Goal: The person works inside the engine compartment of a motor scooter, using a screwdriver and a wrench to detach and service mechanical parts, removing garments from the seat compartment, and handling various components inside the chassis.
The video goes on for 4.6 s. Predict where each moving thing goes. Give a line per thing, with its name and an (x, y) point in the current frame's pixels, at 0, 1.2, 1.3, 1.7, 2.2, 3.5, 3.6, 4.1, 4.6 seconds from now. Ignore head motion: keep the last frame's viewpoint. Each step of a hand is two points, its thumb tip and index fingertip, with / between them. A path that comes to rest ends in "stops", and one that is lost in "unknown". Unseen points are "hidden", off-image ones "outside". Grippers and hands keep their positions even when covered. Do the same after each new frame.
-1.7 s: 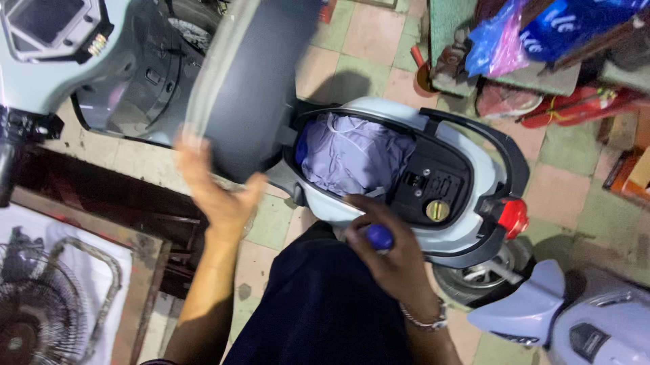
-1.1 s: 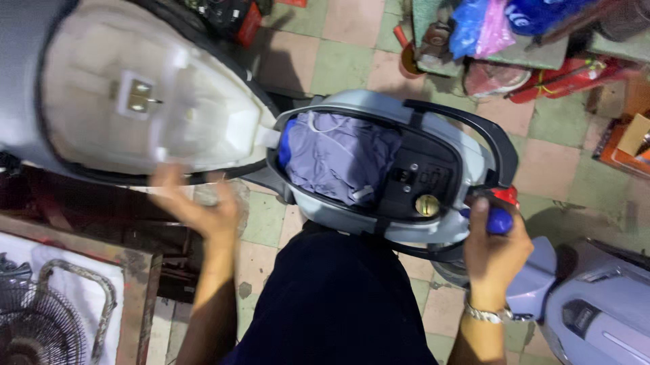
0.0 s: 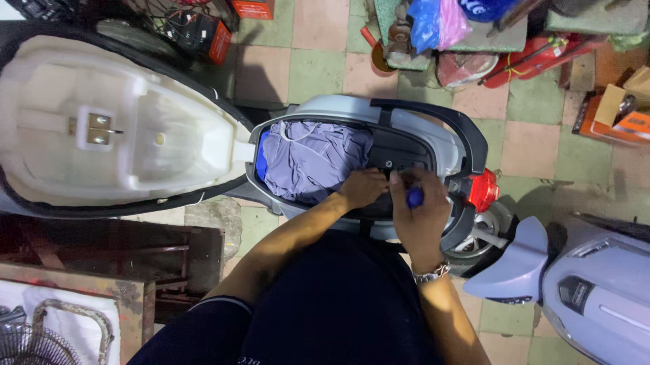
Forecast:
blue-handled screwdriver: (412, 197) (391, 178) (389, 178) (387, 179) hidden hidden (387, 179) (426, 169) (419, 171)
left hand: (387, 190)/(386, 187) (385, 187)/(388, 176) (381, 185)/(385, 171) (385, 188)/(385, 173) (385, 186)/(385, 178) (379, 185)/(379, 179) (378, 186)/(378, 179) (372, 186)/(370, 181) (366, 176)/(366, 174)
right hand: (395, 175)/(407, 174) (402, 200)/(396, 188) (388, 197)/(390, 173) (394, 188)/(396, 172) (394, 194)/(393, 180) (395, 195)/(396, 179) (404, 193)/(404, 179) (429, 174)/(431, 165) (425, 176)/(426, 167)

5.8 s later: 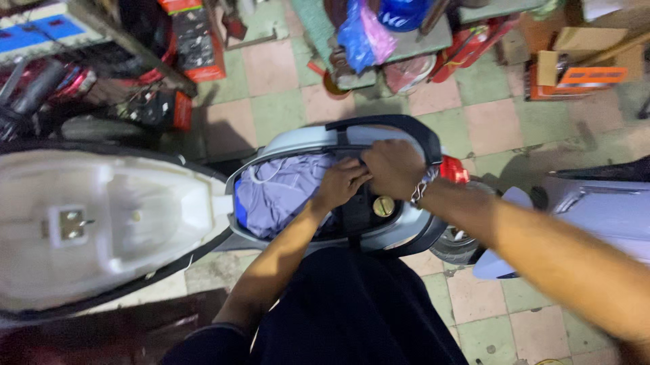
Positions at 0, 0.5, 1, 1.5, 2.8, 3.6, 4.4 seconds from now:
left hand: (365, 179)/(364, 175) (353, 182)/(355, 171) (361, 177)/(357, 174) (360, 175)/(362, 166) (359, 175)/(362, 163) (363, 177)/(362, 161) (366, 181)/(365, 173)
right hand: (374, 174)/(375, 170) (352, 166)/(352, 168) (367, 177)/(370, 168) (361, 174)/(355, 163) (356, 161)/(357, 156) (359, 170)/(358, 160) (371, 177)/(373, 173)

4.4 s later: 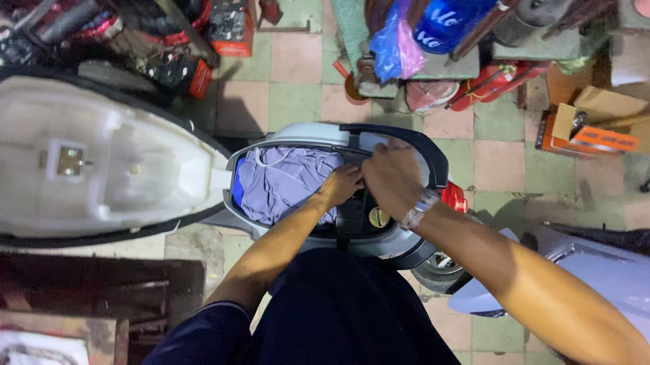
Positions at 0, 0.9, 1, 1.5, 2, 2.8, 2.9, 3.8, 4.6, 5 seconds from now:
blue-handled screwdriver: hidden (291, 194) (278, 205) (288, 209) (280, 176) (229, 118) (228, 113) (237, 122) (267, 119) (256, 121)
lavender garment: (284, 182) (284, 182) (284, 182) (284, 182) (242, 157) (275, 159) (276, 156) (288, 162) (283, 154) (283, 157)
bright blue garment: (238, 185) (238, 185) (238, 185) (238, 185) (182, 158) (219, 166) (218, 162) (234, 167) (244, 132) (228, 166)
left hand: (362, 185)/(362, 177) (249, 207)/(255, 208) (244, 206)/(248, 204) (239, 186)/(245, 185) (231, 158)/(222, 154) (259, 136)/(244, 149) (259, 131)/(245, 146) (267, 134)/(257, 140) (264, 132)/(249, 136) (262, 137)/(240, 129)
right hand: (377, 179)/(379, 176) (289, 199)/(293, 188) (275, 206)/(281, 195) (288, 214)/(291, 204) (283, 180)/(286, 169) (229, 118)/(234, 110) (229, 114)/(235, 108) (233, 123)/(238, 118) (275, 127)/(279, 124) (245, 137)/(249, 135)

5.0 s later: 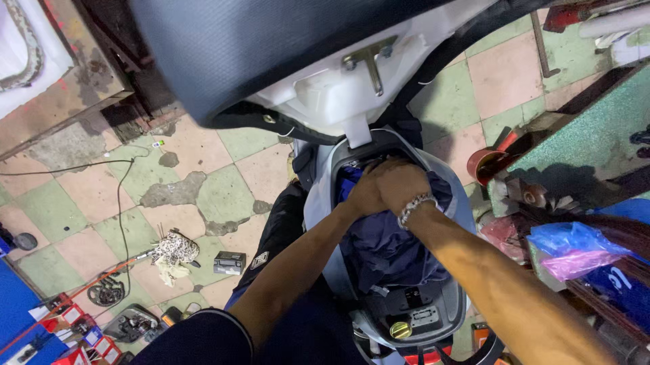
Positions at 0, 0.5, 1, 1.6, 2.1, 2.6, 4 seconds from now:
blue-handled screwdriver: (414, 185) (408, 185) (401, 186) hidden hidden hidden (412, 174)
lavender garment: (391, 248) (386, 243) (384, 249) (384, 249) (384, 249) (384, 249) (376, 236)
bright blue garment: (350, 180) (348, 180) (347, 184) (347, 184) (347, 184) (347, 184) (386, 189)
left hand: (398, 200)/(395, 162) (396, 188)/(399, 175) (398, 189)/(403, 177) (399, 187)/(400, 179) (399, 188)/(404, 176) (398, 187)/(400, 177) (384, 175)/(377, 160)
right hand: (394, 190)/(396, 190) (400, 187)/(408, 189) (401, 190)/(409, 175) (403, 188)/(412, 186) (400, 186)/(410, 172) (399, 184)/(415, 179) (416, 193)/(419, 177)

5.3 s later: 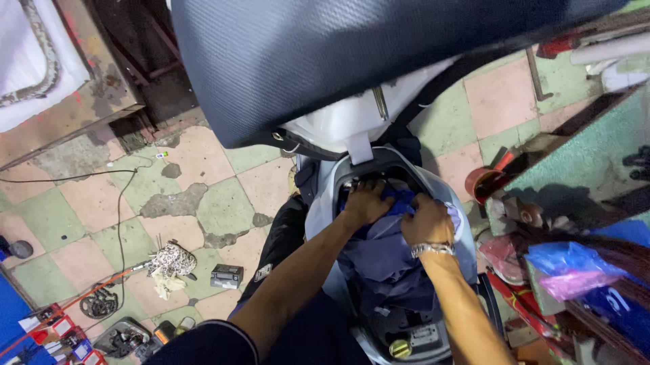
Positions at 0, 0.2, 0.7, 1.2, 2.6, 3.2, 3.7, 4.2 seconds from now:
blue-handled screwdriver: (410, 210) (410, 212) hidden hidden (378, 202) (368, 197) hidden hidden
lavender garment: (386, 259) (385, 261) (388, 264) (386, 264) (393, 260) (403, 255) (430, 246) (429, 249)
bright blue garment: (400, 201) (400, 203) (400, 201) (388, 200) (387, 189) (409, 191) (416, 197) (416, 196)
left hand: (393, 202)/(381, 179) (393, 202)/(382, 181) (392, 202)/(379, 179) (392, 201)/(365, 179) (389, 201)/(370, 177) (384, 215)/(373, 180) (383, 210)/(377, 189) (380, 206)/(372, 188)
right hand: (407, 217)/(416, 205) (405, 218)/(416, 207) (407, 208)/(416, 209) (409, 209)/(417, 198) (378, 207)/(386, 199) (368, 204)/(376, 198) (358, 209)/(369, 200) (361, 205)/(369, 204)

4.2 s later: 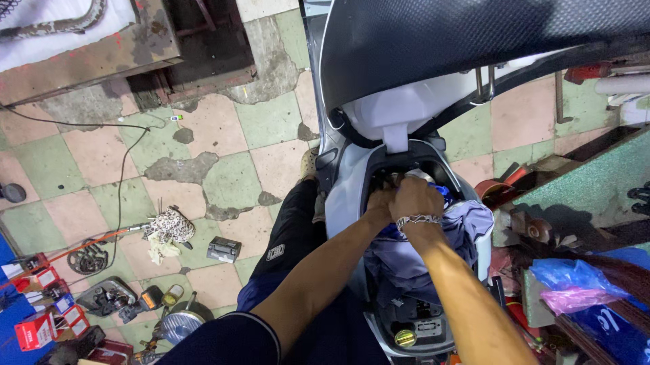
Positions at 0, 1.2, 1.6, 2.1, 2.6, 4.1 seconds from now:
lavender garment: (445, 248) (434, 234) (425, 251) (433, 241) (437, 233) (437, 233)
bright blue garment: (442, 195) (428, 181) (419, 183) (419, 180) (429, 176) (429, 176)
left hand: (401, 201)/(394, 181) (378, 195)/(385, 178) (387, 198)/(389, 190) stops
right hand: (397, 195)/(405, 194) (385, 191)/(386, 191) (392, 196)/(410, 196) (391, 195)/(402, 198) stops

